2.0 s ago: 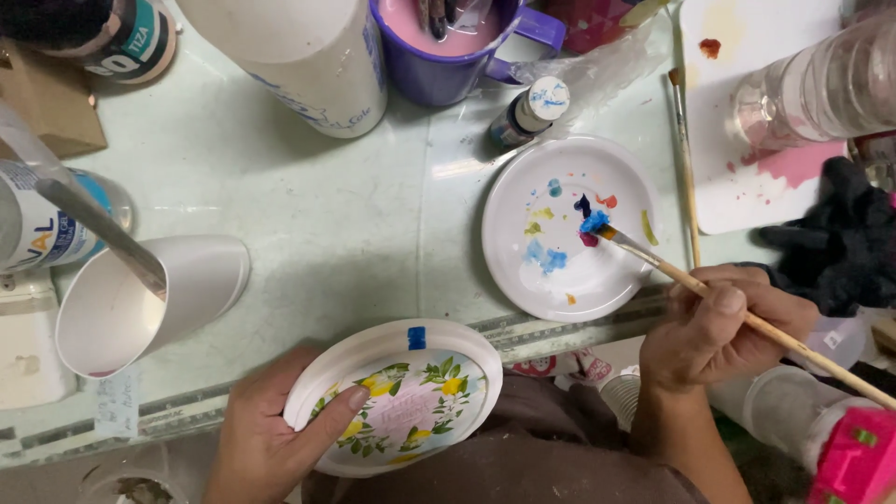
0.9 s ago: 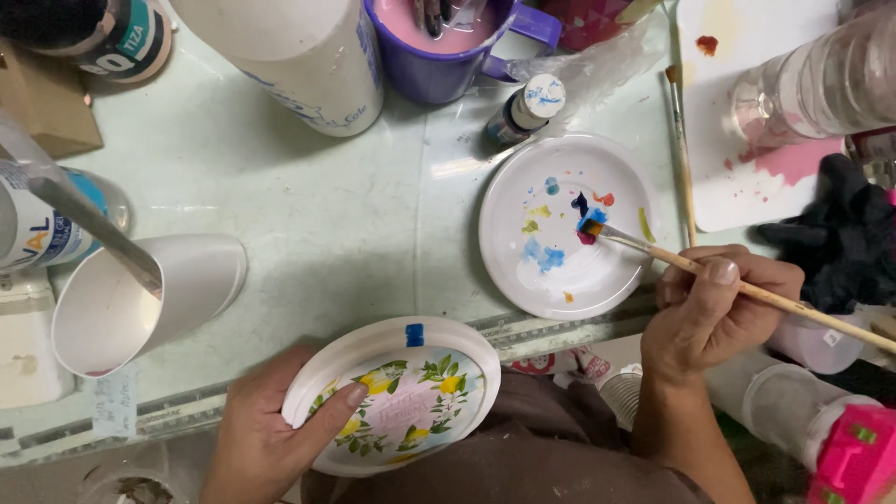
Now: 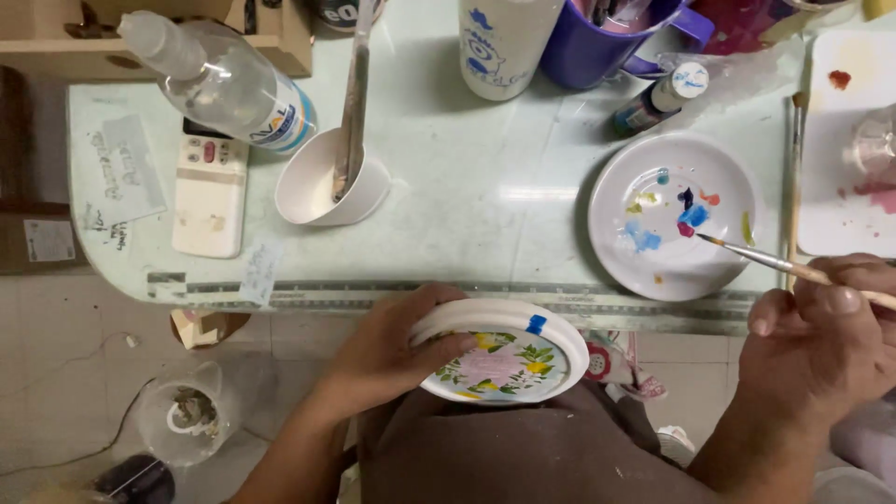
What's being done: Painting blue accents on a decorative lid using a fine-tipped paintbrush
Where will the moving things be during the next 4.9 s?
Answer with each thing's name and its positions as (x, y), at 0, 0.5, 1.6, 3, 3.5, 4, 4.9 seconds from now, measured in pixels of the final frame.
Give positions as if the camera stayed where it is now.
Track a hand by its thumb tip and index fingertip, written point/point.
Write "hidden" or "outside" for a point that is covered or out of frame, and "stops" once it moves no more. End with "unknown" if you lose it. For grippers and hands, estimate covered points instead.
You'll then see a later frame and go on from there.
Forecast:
round white lid with lemon design: (500, 353) (509, 397) stops
wooden paintbrush with blue paint on tip: (840, 284) (760, 293) (671, 274) (664, 266) (675, 272) stops
left hand: (469, 340)/(466, 311) (489, 389)/(495, 358) (485, 399)/(491, 366) (485, 395)/(487, 363) stops
right hand: (838, 291)/(844, 283) (730, 314)/(703, 335) (644, 288)/(627, 302) (639, 281)/(622, 298) (647, 288)/(629, 304) (649, 278)/(633, 295) (652, 285)/(633, 301)

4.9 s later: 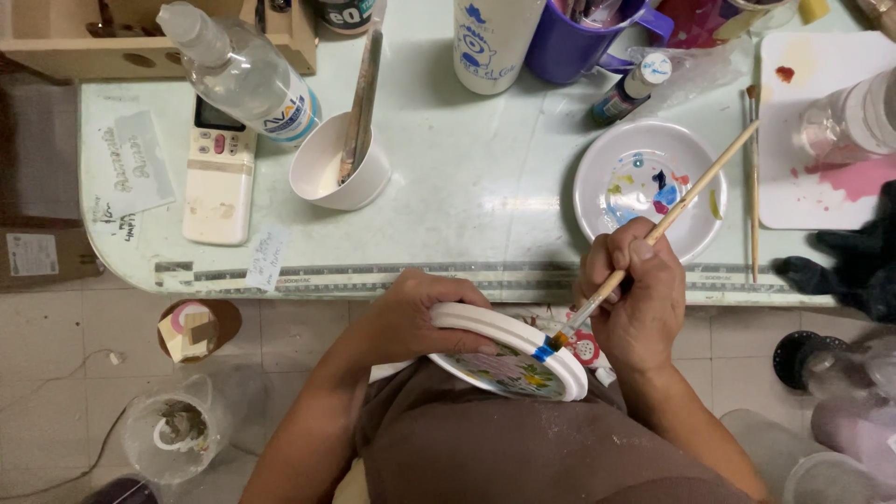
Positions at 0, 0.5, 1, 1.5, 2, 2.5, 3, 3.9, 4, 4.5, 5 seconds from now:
wooden paintbrush with blue paint on tip: (658, 230) (744, 229) (832, 206) (824, 203) (822, 202) (811, 205) (803, 203) (649, 222) (649, 222) (639, 218) (639, 220)
right hand: (636, 243)/(620, 261) (717, 231)/(699, 251) (809, 193)/(786, 198) (801, 193)/(781, 196) (797, 191)/(776, 195) (794, 193)/(772, 198) (791, 191)/(771, 196) (627, 242)/(612, 261) (626, 241)/(611, 260) (618, 233)/(604, 249) (618, 234)/(604, 251)

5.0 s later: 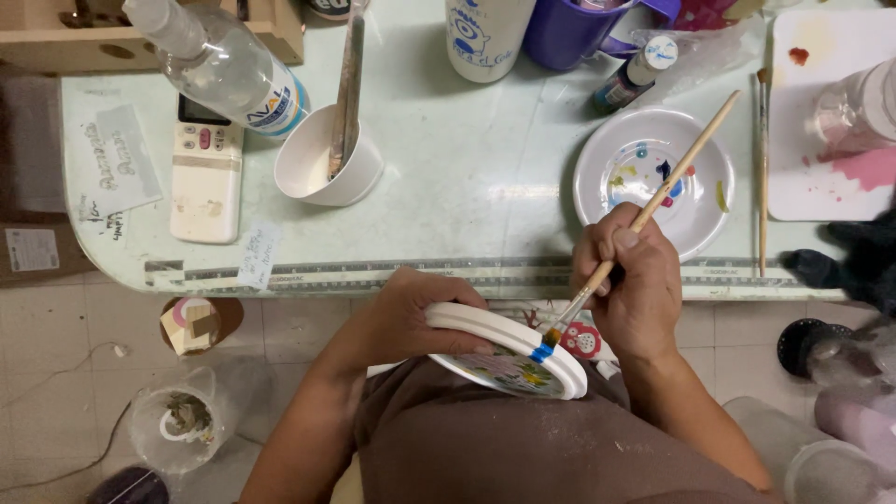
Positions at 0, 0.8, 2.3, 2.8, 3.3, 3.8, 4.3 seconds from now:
round white lid with lemon design: (505, 351) (509, 329) (511, 273) (503, 285) (507, 294) (507, 293) (504, 315)
wooden paintbrush with blue paint on tip: (644, 217) (711, 405) (566, 326) (630, 330) (668, 358) (674, 353) (720, 339)
left hand: (488, 349)/(488, 321) (479, 328)/(462, 304) (481, 246)/(461, 244) (481, 253)/(464, 249) (486, 269)/(470, 259) (487, 272)/(471, 260) (493, 291)/(485, 281)
right hand: (622, 232)/(607, 250) (698, 409)/(738, 408) (542, 281)/(557, 301) (590, 270)/(611, 280) (592, 294)/(609, 304) (595, 284)/(614, 296) (652, 294)/(678, 294)

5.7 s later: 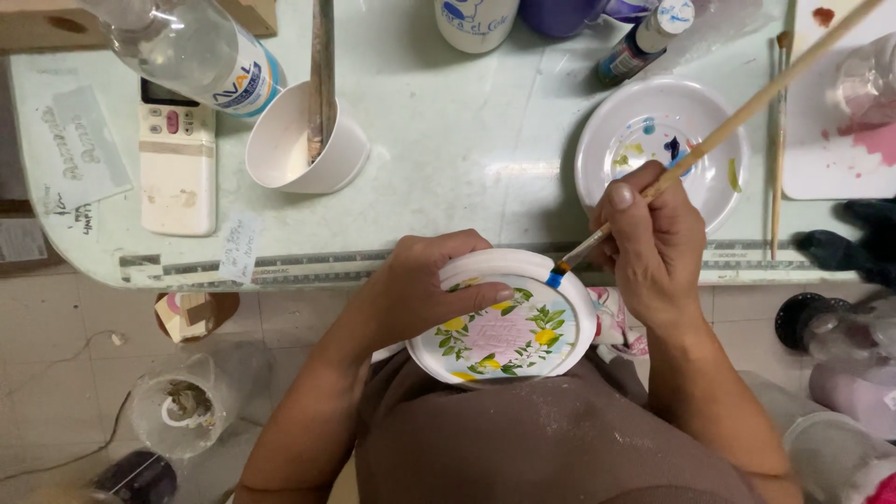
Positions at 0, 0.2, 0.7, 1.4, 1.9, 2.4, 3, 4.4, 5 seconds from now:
round white lid with lemon design: (501, 318) (507, 311) (506, 292) (494, 173) (494, 194) (497, 192) (432, 246) (429, 299) (429, 293)
wooden paintbrush with blue paint on tip: (707, 143) (768, 227) (738, 363) (658, 244) (646, 287) (652, 273) (728, 390) (678, 312) (702, 270)
left hand: (503, 297)/(494, 274) (502, 278)/(488, 267) (480, 243)/(472, 240) (451, 233)/(423, 167) (450, 237)/(420, 168) (460, 256)/(438, 197) (431, 331)/(406, 255) (455, 271)/(456, 238) (458, 263)/(452, 224)
right hand: (633, 183)/(610, 211) (745, 211)/(715, 214) (666, 300)/(663, 287) (595, 200)/(675, 186) (585, 238)/(658, 231) (603, 231)/(669, 221) (701, 360)/(725, 331) (643, 272)/(651, 239) (626, 271)/(629, 273)

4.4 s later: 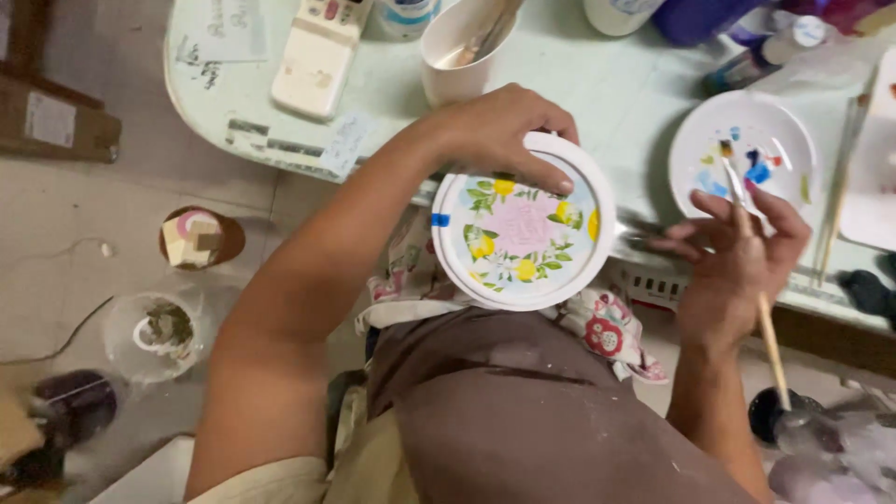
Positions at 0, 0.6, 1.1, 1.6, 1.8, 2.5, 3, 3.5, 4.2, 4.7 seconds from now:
wooden paintbrush with blue paint on tip: (757, 276) (794, 237) (739, 238) (737, 235) (735, 235) (738, 232) (737, 236) (732, 234) stops
right hand: (735, 232)/(744, 210) (719, 230)/(716, 237) (702, 243)/(705, 241) (701, 234)/(702, 235) (703, 231)/(702, 234) (690, 227)/(691, 229) stops

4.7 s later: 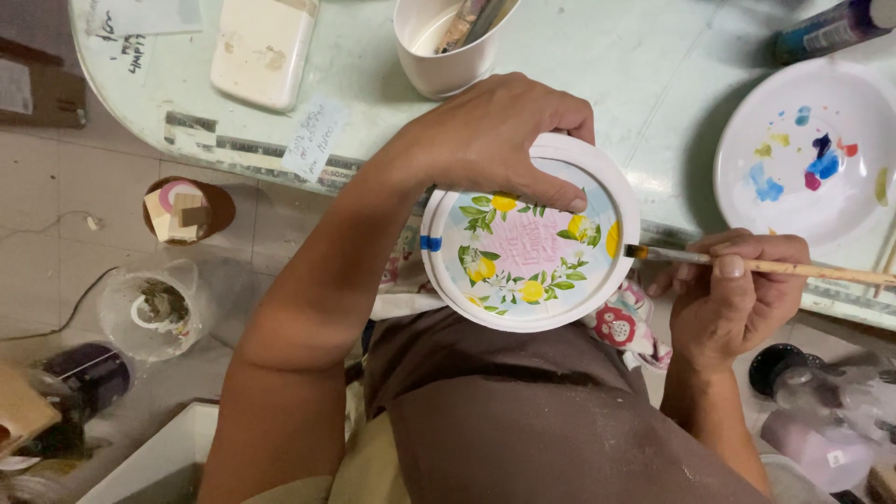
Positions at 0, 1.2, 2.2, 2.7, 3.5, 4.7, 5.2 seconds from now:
round white lid with lemon design: (531, 234) (528, 233) (527, 230) (529, 229) (537, 225) (529, 254) (535, 252)
wooden paintbrush with blue paint on tip: (784, 267) (766, 261) (799, 264) (803, 269) (844, 272) (732, 117) (793, 100)
left hand: (577, 206)/(572, 169) (572, 209)/(569, 168) (575, 204)/(569, 167) (579, 202)/(570, 162) (584, 198)/(573, 164) (571, 217)/(579, 159) (585, 211)/(589, 157)
right hand: (734, 255)/(732, 255) (729, 248)/(731, 251) (732, 252)/(729, 252) (726, 252)/(726, 251) (738, 246)/(730, 243) (758, 126)/(720, 114) (842, 178)/(816, 140)

